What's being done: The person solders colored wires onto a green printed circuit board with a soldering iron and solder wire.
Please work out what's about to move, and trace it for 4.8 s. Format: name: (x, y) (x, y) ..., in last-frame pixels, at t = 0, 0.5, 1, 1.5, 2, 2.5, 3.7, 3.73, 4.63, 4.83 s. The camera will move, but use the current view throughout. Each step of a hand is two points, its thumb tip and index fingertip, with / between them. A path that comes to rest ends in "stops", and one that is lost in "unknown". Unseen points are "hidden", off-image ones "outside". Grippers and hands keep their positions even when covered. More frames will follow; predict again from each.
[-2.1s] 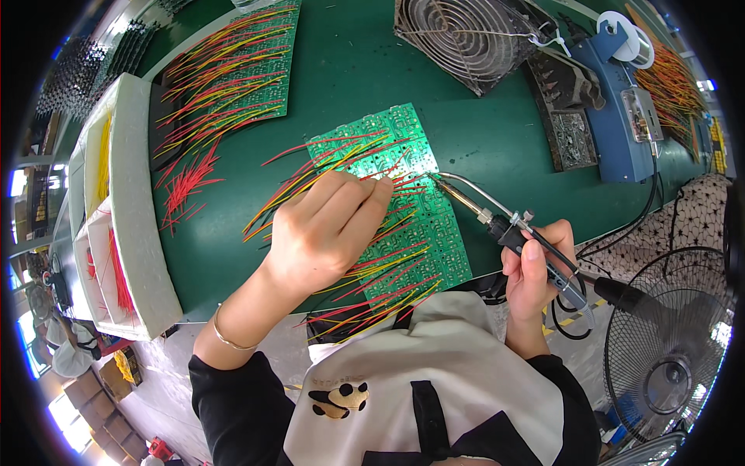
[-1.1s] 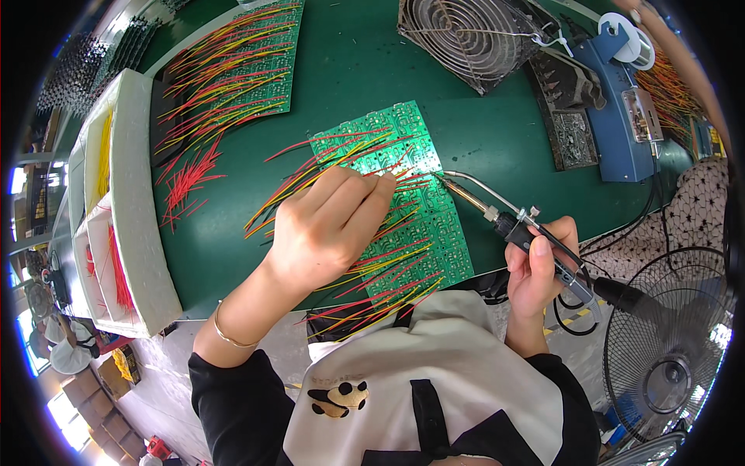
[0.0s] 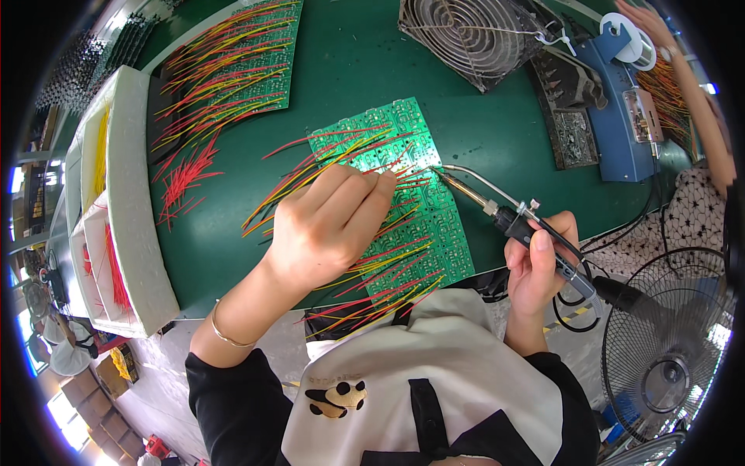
soldering iron with solder feed tube: (513, 225) (519, 226) (524, 225) (538, 238) (525, 253) (517, 254) (534, 246) (535, 246) (538, 228) (538, 228)
bunch of short red wires: (403, 181) (403, 181) (402, 181) (417, 228) (429, 218) stops
left hand: (370, 191)/(383, 178) (370, 195)/(384, 179) (372, 190)/(382, 177) (373, 236)/(393, 216) (394, 235)/(413, 216) stops
right hand: (542, 233)/(536, 230) (547, 234)/(537, 231) (552, 233)/(542, 230) (567, 245)/(553, 244) (552, 260)/(544, 258) (544, 261)/(536, 258) (560, 253)/(552, 249) (560, 253)/(553, 250) (576, 244)/(555, 218) (575, 243)/(555, 219)

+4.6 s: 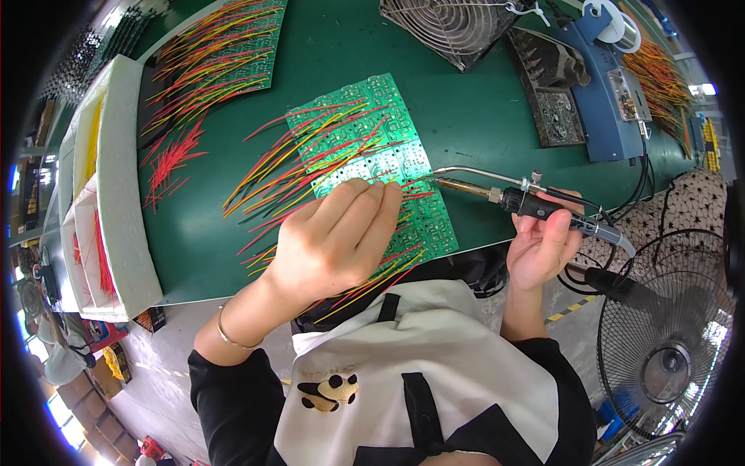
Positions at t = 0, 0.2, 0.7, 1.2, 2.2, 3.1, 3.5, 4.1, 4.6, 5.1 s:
soldering iron with solder feed tube: (524, 204) (523, 204) (524, 203) (534, 204) (541, 202) (528, 205) (526, 204) (520, 199) stops
green circuit board with wires: (371, 174) (371, 174) (371, 174) (371, 174) (357, 149) (352, 141) stops
bunch of short red wires: (409, 192) (409, 193) (409, 192) (410, 194) (401, 209) (410, 190) stops
left hand: (369, 208)/(390, 187) (370, 210)/(391, 187) (371, 210)/(390, 187) (369, 209)/(390, 188) (373, 224)/(381, 206) (371, 213)/(392, 186) (370, 213)/(395, 182) stops
right hand: (564, 219)/(541, 194) (563, 218)/(541, 195) (562, 217)/(541, 194) (578, 217)/(553, 191) (579, 213)/(558, 191) (567, 216)/(545, 194) (565, 215)/(543, 193) (562, 204)/(538, 183) stops

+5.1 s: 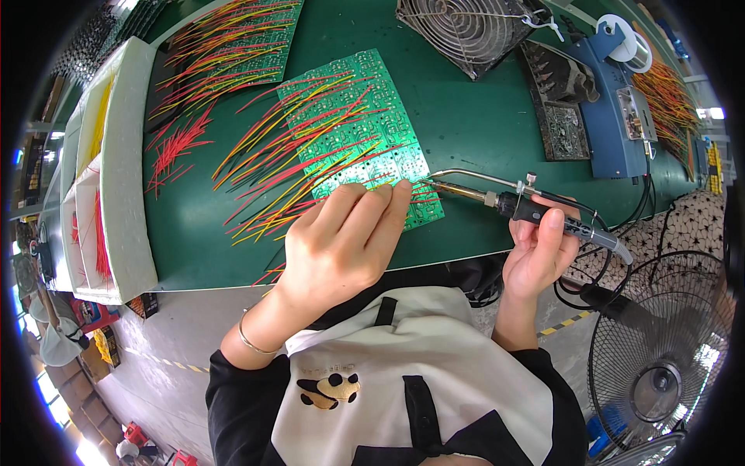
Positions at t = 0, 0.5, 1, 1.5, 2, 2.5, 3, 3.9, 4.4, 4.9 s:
soldering iron with solder feed tube: (518, 207) (518, 207) (519, 207) (544, 206) (539, 215) (532, 236) stops
bunch of short red wires: (417, 196) (417, 197) (417, 196) (413, 199) (411, 232) (417, 234) stops
left hand: (375, 211)/(401, 184) (374, 212)/(401, 184) (374, 210)/(399, 186) (370, 212)/(394, 188) (371, 242)/(397, 220) (375, 243)/(402, 224) stops
right hand: (559, 213)/(537, 195) (557, 212)/(537, 194) (553, 213)/(538, 196) (582, 214)/(556, 193) (575, 222)/(555, 205) (564, 235)/(548, 224) stops

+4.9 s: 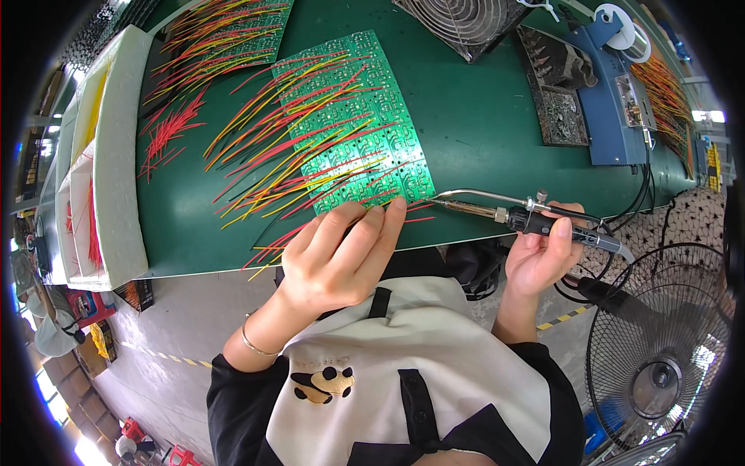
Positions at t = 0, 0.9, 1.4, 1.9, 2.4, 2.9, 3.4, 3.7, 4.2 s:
soldering iron with solder feed tube: (530, 221) (527, 218) (525, 219) (526, 217) (539, 217) (547, 192) (548, 179) (544, 173) (541, 163)
bunch of short red wires: (411, 214) (412, 215) (412, 215) (412, 214) (414, 221) (342, 239) (58, 212) (158, 135) hidden
bunch of black wires: hidden hidden hidden hidden hidden hidden (61, 154) (61, 154) (80, 127)
left hand: (366, 223)/(397, 202) (365, 229)/(398, 202) (365, 231)/(397, 204) (362, 232)/(399, 204) (368, 226)/(399, 205) (300, 233)/(314, 219) (63, 209)/(59, 201) (142, 145)/(139, 131) (70, 127)/(71, 124)
right hand: (563, 223)/(547, 208) (561, 220)/(545, 205) (560, 220)/(544, 205) (562, 217)/(546, 205) (574, 217)/(554, 204) (585, 196)/(564, 183) (577, 184)/(558, 173) (572, 176)/(551, 165) (568, 168)/(551, 160)

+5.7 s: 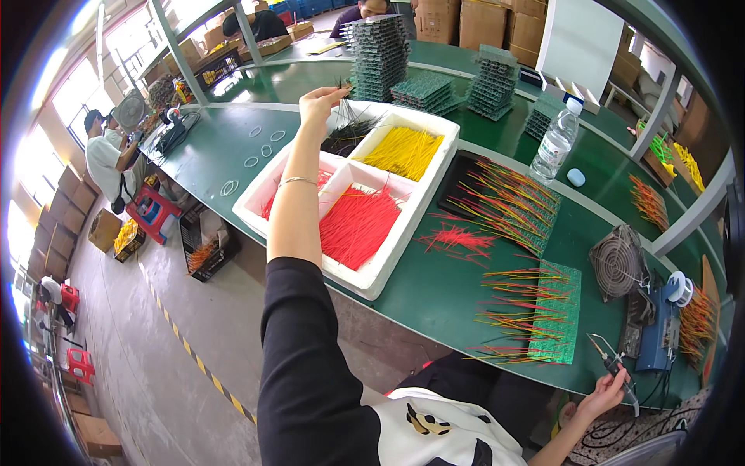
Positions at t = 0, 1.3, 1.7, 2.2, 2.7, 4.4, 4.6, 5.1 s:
soldering iron with solder feed tube: (613, 366) (615, 330) (607, 335) (600, 344) (595, 344) (596, 341) (598, 342) (610, 338)
bunch of black wires: (346, 110) (549, 268) (555, 293) (553, 313) (550, 315) (552, 317) (553, 317) (560, 304)
left hand: (344, 92)/(340, 93) (554, 277)/(555, 269) (550, 290)/(563, 286) (546, 303)/(562, 297) (541, 305)/(561, 298) (545, 305)/(562, 297) (546, 305)/(562, 298) (551, 300)/(562, 293)
right hand: (625, 372)/(620, 365) (617, 332)/(616, 327) (613, 340)/(611, 337) (608, 349)/(605, 347) (603, 350)/(601, 348) (604, 347)/(601, 346) (607, 348)/(603, 347) (609, 347)/(612, 343)

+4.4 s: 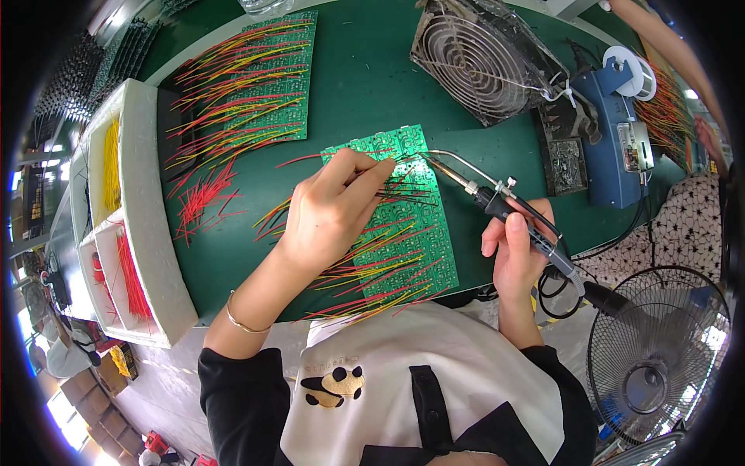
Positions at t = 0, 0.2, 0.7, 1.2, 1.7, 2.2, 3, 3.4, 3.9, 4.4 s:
soldering iron with solder feed tube: (495, 204) (501, 203) (522, 191) (525, 192) (529, 204) (510, 215) (505, 233) (505, 232) (504, 231) (508, 224)
bunch of black wires: (397, 193) (397, 193) (396, 171) (299, 184) (400, 227) (419, 219) (406, 248) (407, 247) stops
left hand: (371, 185)/(389, 164) (371, 185)/(390, 165) (372, 179)/(384, 160) (278, 197)/(294, 170) (375, 223)/(390, 215) (389, 217)/(408, 194) (391, 212)/(395, 213) (381, 225)/(395, 214) (380, 228)/(394, 217) (381, 228)/(390, 223)
right hand: (514, 216)/(511, 206) (521, 214)/(515, 206) (524, 213)/(531, 194) (536, 213)/(534, 197) (533, 223)/(542, 203) (522, 231)/(526, 221) (528, 242)/(526, 229) (530, 242)/(525, 232) (525, 242)/(523, 231) (537, 220)/(523, 226)

